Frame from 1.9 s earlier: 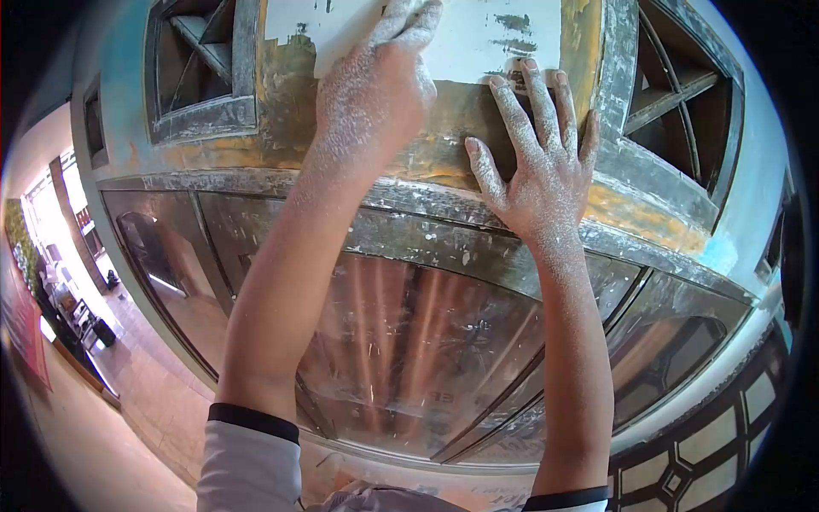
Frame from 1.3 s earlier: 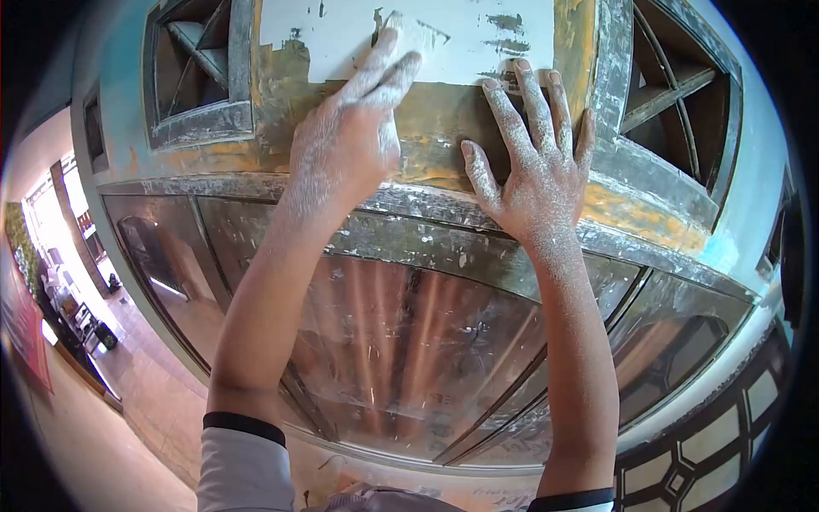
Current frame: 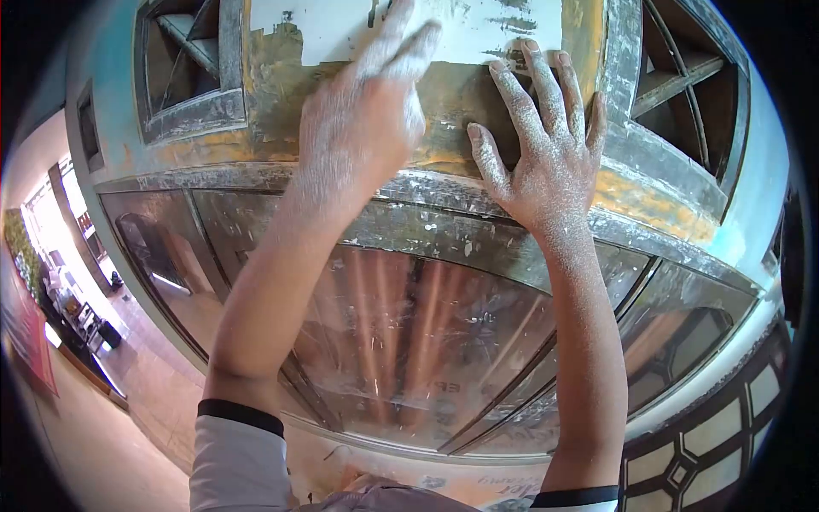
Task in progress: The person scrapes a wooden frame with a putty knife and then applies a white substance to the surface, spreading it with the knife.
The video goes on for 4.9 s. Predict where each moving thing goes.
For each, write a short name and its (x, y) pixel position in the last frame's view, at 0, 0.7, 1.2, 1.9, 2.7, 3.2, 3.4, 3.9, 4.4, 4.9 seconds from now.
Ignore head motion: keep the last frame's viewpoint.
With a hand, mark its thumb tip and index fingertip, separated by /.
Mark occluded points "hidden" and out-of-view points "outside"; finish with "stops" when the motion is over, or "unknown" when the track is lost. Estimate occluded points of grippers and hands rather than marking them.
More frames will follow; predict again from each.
putty knife with yellow handle: (408, 35) (359, 92) (311, 41) (281, 114) (286, 104) (287, 95) (287, 97) (296, 97) (300, 96) (306, 101)
left hand: (407, 95)/(430, 36) (341, 152)/(370, 87) (305, 106)/(326, 44) (279, 168)/(288, 111) (286, 163)/(289, 100) (283, 158)/(291, 94) (283, 159)/(292, 95) (291, 165)/(299, 99) (300, 163)/(304, 100) (302, 167)/(308, 114)

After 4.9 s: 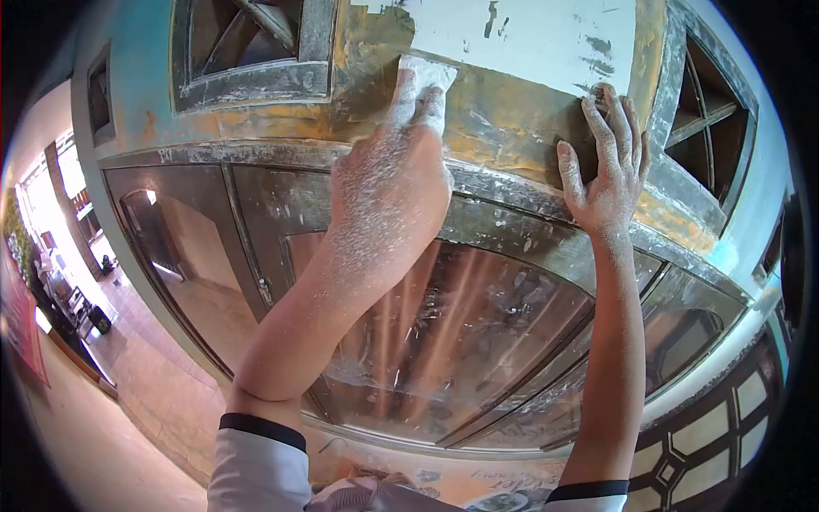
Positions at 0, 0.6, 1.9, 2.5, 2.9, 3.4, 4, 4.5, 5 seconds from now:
putty knife with yellow handle: (421, 90) (356, 43) (437, 72) (449, 60) (444, 74) (443, 53) (442, 64) (443, 79) (407, 71)
left hand: (412, 154)/(415, 103) (351, 92)/(364, 45) (430, 119)/(447, 65) (442, 106)/(461, 61) (435, 118)/(453, 68) (435, 107)/(454, 57) (435, 107)/(454, 56) (443, 121)/(452, 73) (421, 67)/(405, 38)

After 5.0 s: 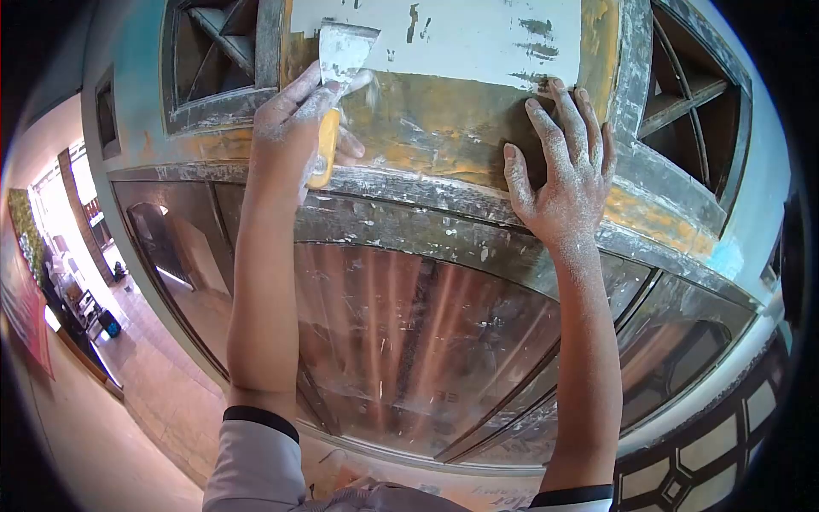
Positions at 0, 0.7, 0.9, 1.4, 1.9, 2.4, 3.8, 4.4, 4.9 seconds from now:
putty knife with yellow handle: (334, 90) (366, 90) (361, 60) (363, 67) (369, 36) (372, 33) (375, 75) (397, 81) (407, 64)
left hand: (340, 84)/(335, 57) (361, 136)/(373, 88) (355, 114)/(373, 61) (357, 112)/(371, 61) (363, 93)/(375, 45) (363, 84)/(376, 35) (372, 132)/(386, 72) (393, 139)/(405, 79) (397, 132)/(414, 69)

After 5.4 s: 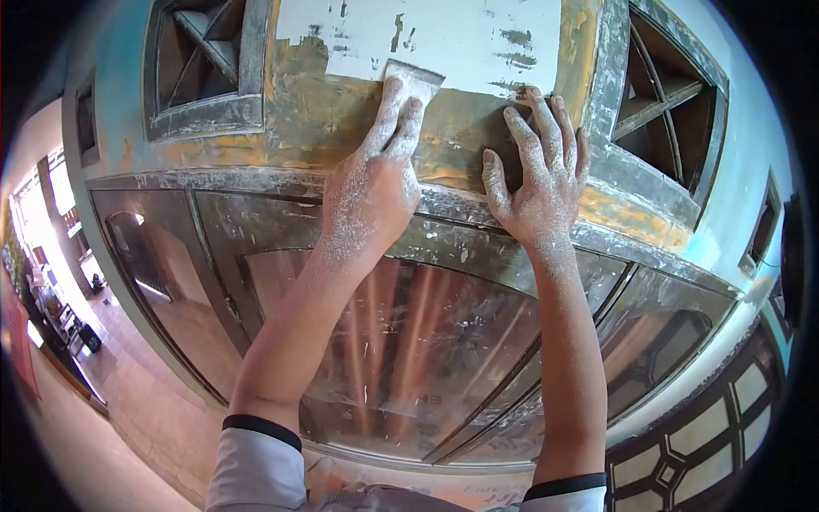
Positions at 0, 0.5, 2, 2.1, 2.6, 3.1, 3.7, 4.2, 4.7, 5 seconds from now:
putty knife with yellow handle: (406, 97) (417, 66) (424, 73) (431, 65) (450, 52) (449, 81) (476, 65) (568, 192) (540, 116) (535, 110)
left hand: (397, 152)/(414, 96) (394, 127)/(421, 76) (393, 116)/(430, 75) (395, 112)/(434, 70) (406, 106)/(444, 64) (419, 137)/(452, 88) (449, 124)/(476, 82) (565, 203)/(565, 174) (402, 59)/(406, 20) (391, 76)/(398, 21)

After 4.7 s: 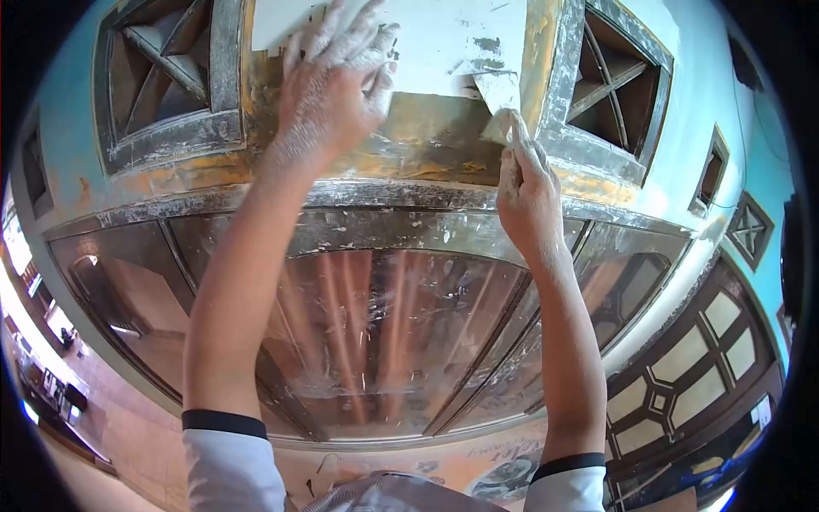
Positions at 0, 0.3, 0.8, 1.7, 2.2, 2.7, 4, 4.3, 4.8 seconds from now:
putty knife with yellow handle: (508, 113) (503, 107) (494, 120) (500, 86) (507, 51) (506, 48) (508, 21) (504, 46) (493, 56)
left hand: (387, 69)/(389, 30) (374, 84)/(382, 32) (365, 95)/(362, 37) (364, 95)/(362, 39) (364, 82)/(362, 27) (351, 35)/outside (344, 39)/outside stops
right hand: (512, 157)/(514, 118) (501, 150)/(503, 110) (490, 156)/(495, 114) (493, 121)/(498, 81) (498, 84)/(504, 55) (501, 76)/(503, 57) (501, 43)/(506, 30) (498, 74)/(500, 44) (490, 78)/(493, 55)

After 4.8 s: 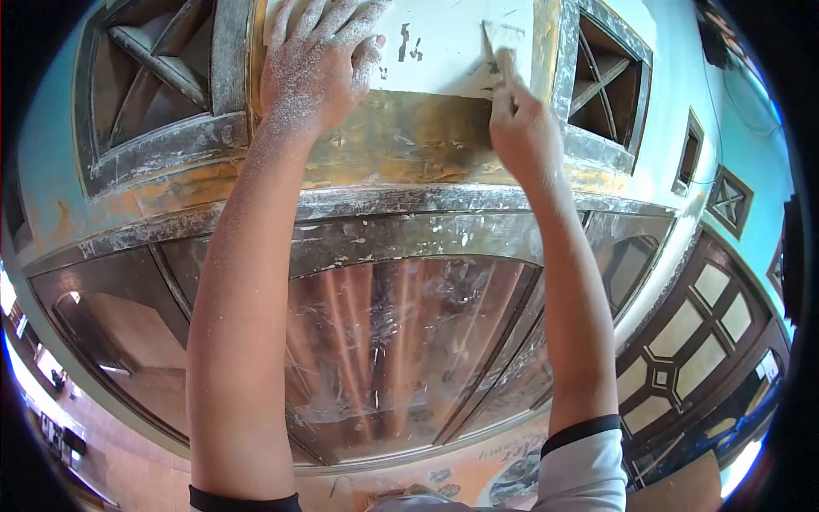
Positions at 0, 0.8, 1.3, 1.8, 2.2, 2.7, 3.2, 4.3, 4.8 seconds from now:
putty knife with yellow handle: (505, 59) (506, 36) (496, 64) (487, 79) (480, 122) (522, 141) (525, 140) (528, 130) (526, 128)
right hand: (506, 80)/(503, 59) (504, 67)/(500, 53) (495, 90)/(495, 66) (483, 110)/(485, 86) (477, 157)/(480, 117) (515, 176)/(519, 137) (521, 173)/(523, 142) (527, 166)/(525, 147) (529, 163)/(527, 142)

